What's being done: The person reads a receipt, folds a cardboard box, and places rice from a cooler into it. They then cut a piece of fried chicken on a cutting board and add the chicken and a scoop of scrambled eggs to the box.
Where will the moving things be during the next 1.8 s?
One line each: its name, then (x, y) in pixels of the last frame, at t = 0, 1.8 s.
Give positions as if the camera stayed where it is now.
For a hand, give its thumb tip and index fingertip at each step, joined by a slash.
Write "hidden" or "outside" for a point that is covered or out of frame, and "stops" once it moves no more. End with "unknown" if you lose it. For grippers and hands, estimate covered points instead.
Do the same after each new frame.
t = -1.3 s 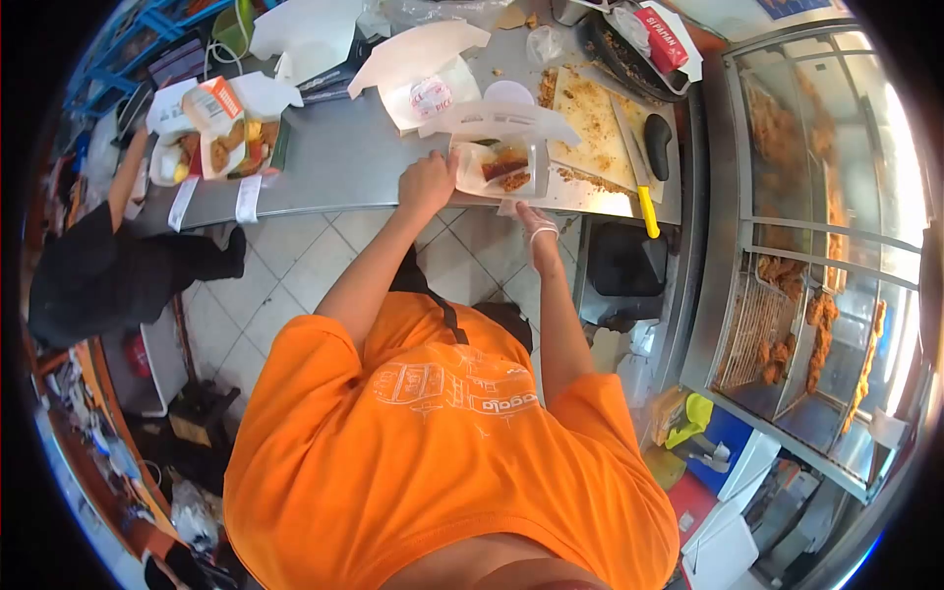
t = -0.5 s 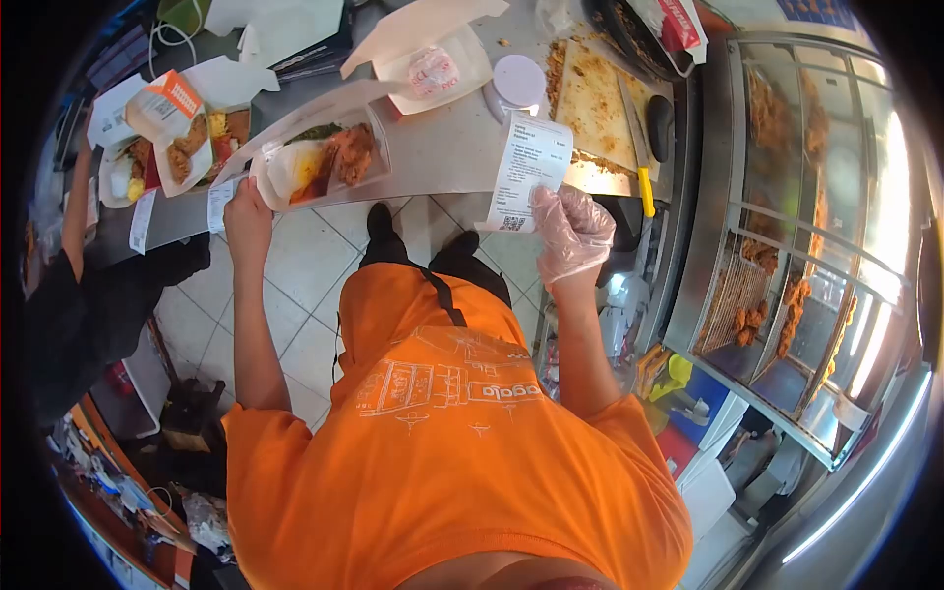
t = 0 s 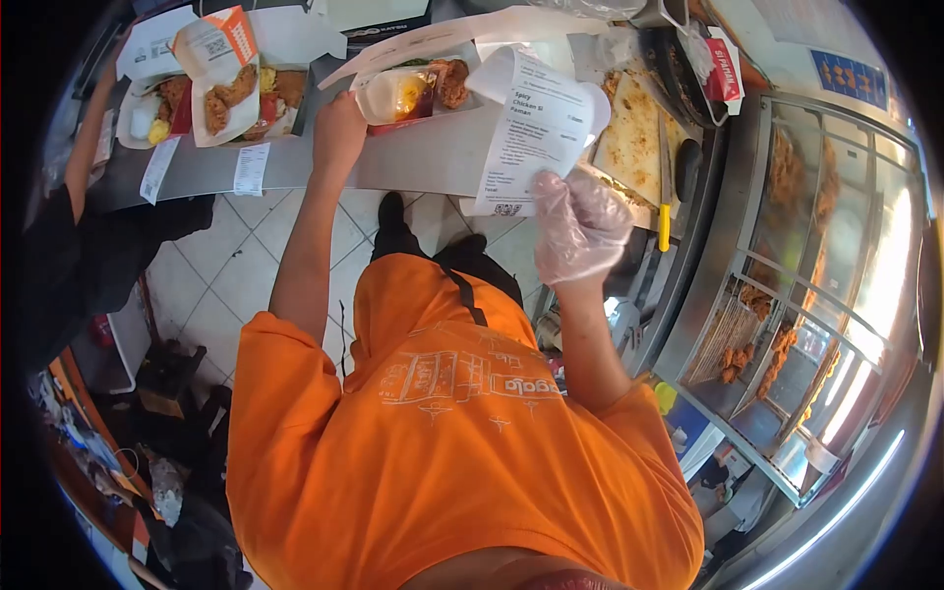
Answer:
red takeout box with chicken, rice and egg: (416, 88) (381, 95)
white paper order receipt: (534, 140) (392, 163)
left hand: (354, 101)/(354, 109) (312, 113)/(309, 104)
right hand: (548, 182)/(542, 164) (427, 165)/(425, 161)

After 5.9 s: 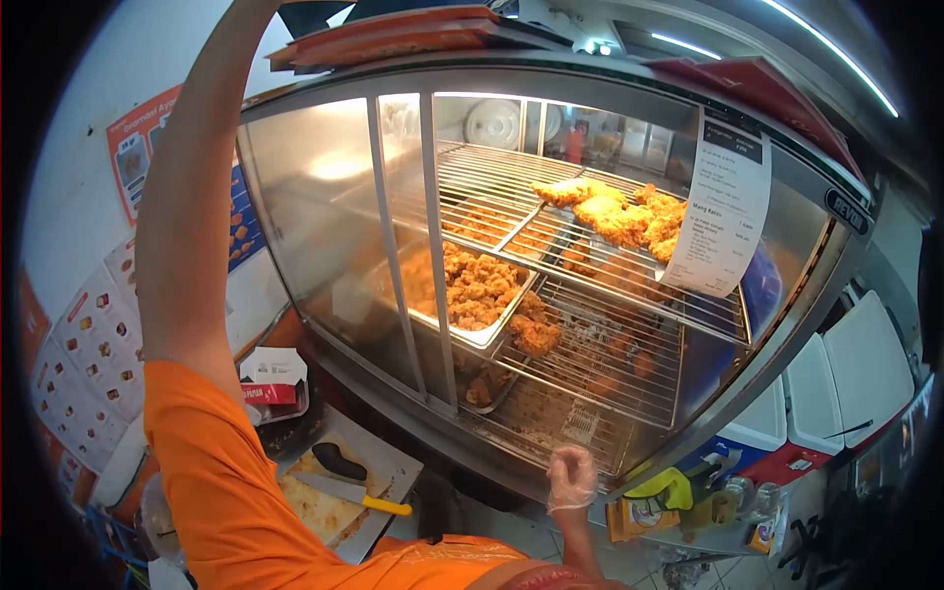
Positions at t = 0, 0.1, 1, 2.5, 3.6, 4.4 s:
navy and white cardboard box: hidden outside (371, 503) hidden hidden outside

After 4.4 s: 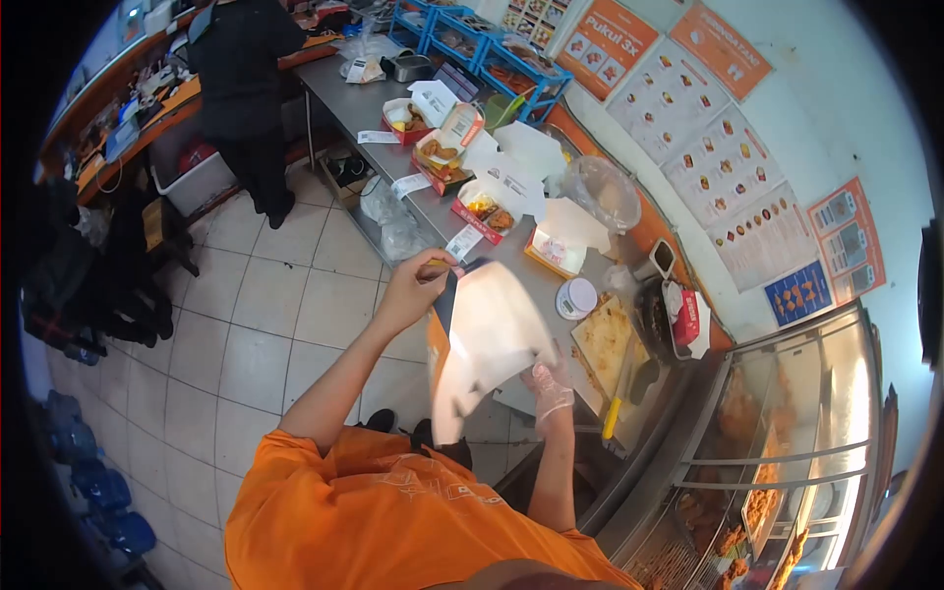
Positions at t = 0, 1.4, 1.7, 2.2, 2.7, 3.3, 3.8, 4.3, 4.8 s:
navy and white cardboard box: (487, 342) (415, 249) (420, 186) (422, 99) (406, 103) (421, 159) (476, 227) (533, 292) (547, 266)
left hand: (457, 285)/(459, 270) (395, 187)/(397, 187) (412, 147)/(417, 139) (432, 127)/(441, 122) (427, 154)/(439, 150) (438, 169)/(448, 179) (464, 239)/(478, 243) (471, 241)/(478, 239) (428, 244)/(427, 252)
right hand: (536, 361)/(546, 342) (413, 210)/(404, 197) (431, 160)/(429, 140) (468, 129)/(467, 126) (428, 158)/(434, 160) (460, 276)/(462, 289) (461, 305)/(460, 319) (538, 328)/(531, 335) (502, 341)/(494, 344)

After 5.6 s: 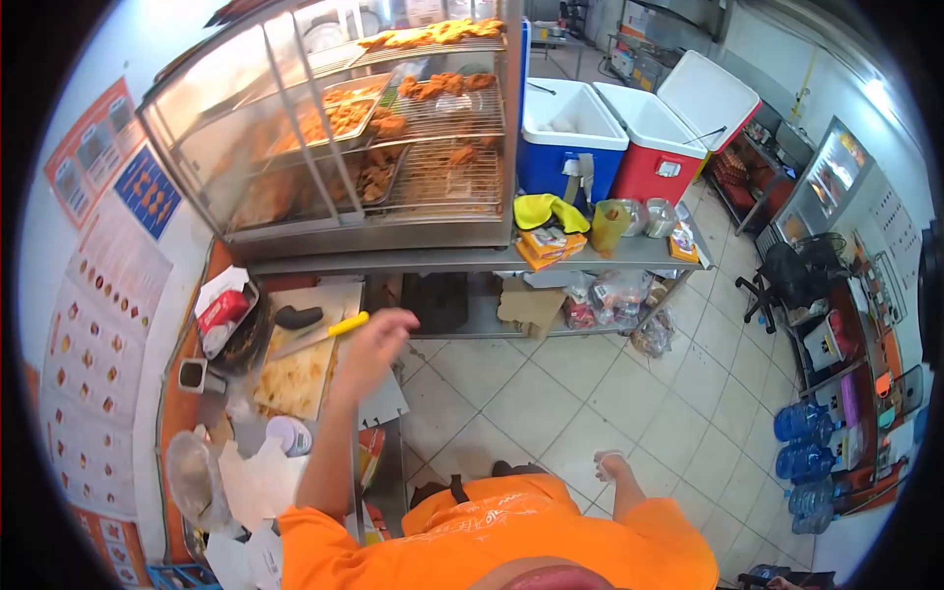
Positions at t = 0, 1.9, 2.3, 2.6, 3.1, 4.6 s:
red and white flat cardboard box: hidden hidden (200, 182) (378, 249) (410, 262) (379, 202)
right hand: (593, 457)/(591, 461) (580, 346)/(579, 347) (505, 262)/(504, 273) (420, 247)/(407, 247) (456, 240)/(445, 233) (434, 193)/(416, 193)

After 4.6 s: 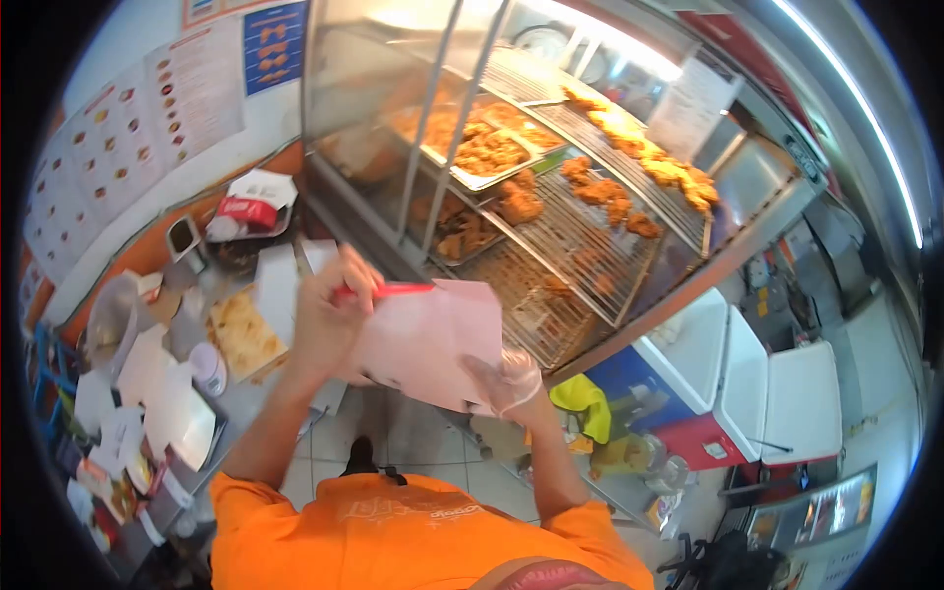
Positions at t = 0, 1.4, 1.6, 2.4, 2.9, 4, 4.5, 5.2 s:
navy and white cardboard box: hidden hidden hidden hidden (265, 234) (282, 297) (343, 334) (438, 390)

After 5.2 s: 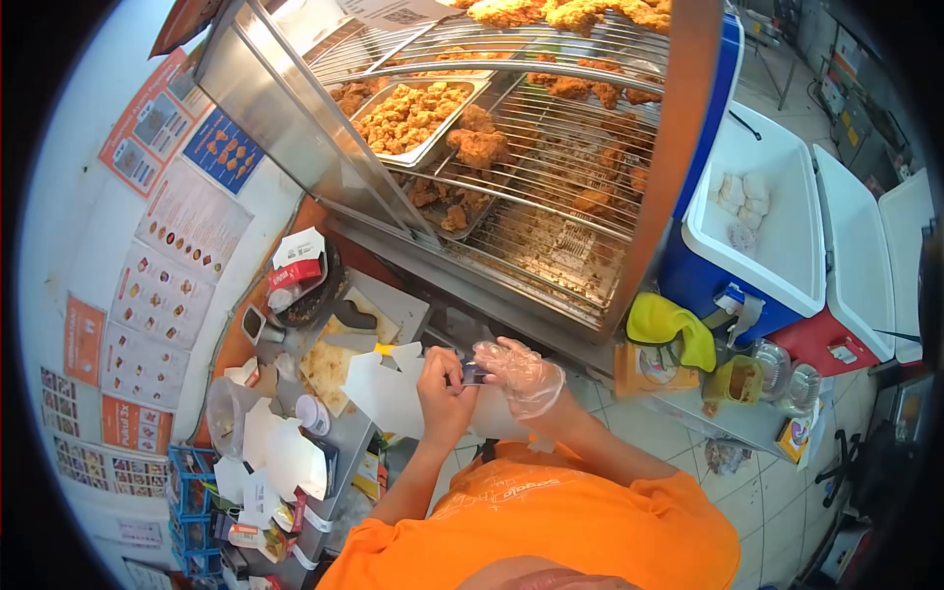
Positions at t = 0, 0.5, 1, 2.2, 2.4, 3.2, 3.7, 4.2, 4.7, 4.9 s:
navy and white cardboard box: (428, 395) (481, 401) (497, 430) (499, 392) (516, 400) (519, 418) (485, 391) (488, 424) (495, 443) (507, 445)
left hand: (470, 376)/(453, 380) (470, 388)/(472, 392) (454, 382)/(467, 369) (504, 444)/(464, 383) (517, 462)/(477, 399) (467, 399)/(469, 394) (419, 371)/(422, 362) (440, 390)/(437, 378) (457, 421)/(462, 424) (472, 414)/(478, 415)
right hand: (492, 377)/(479, 362) (537, 345)/(527, 354) (501, 338)/(496, 350) (487, 383)/(482, 362) (512, 410)/(506, 386) (506, 381)/(494, 382) (483, 333)/(476, 312) (470, 380)/(462, 366) (551, 381)/(552, 368) (680, 348)/(678, 338)

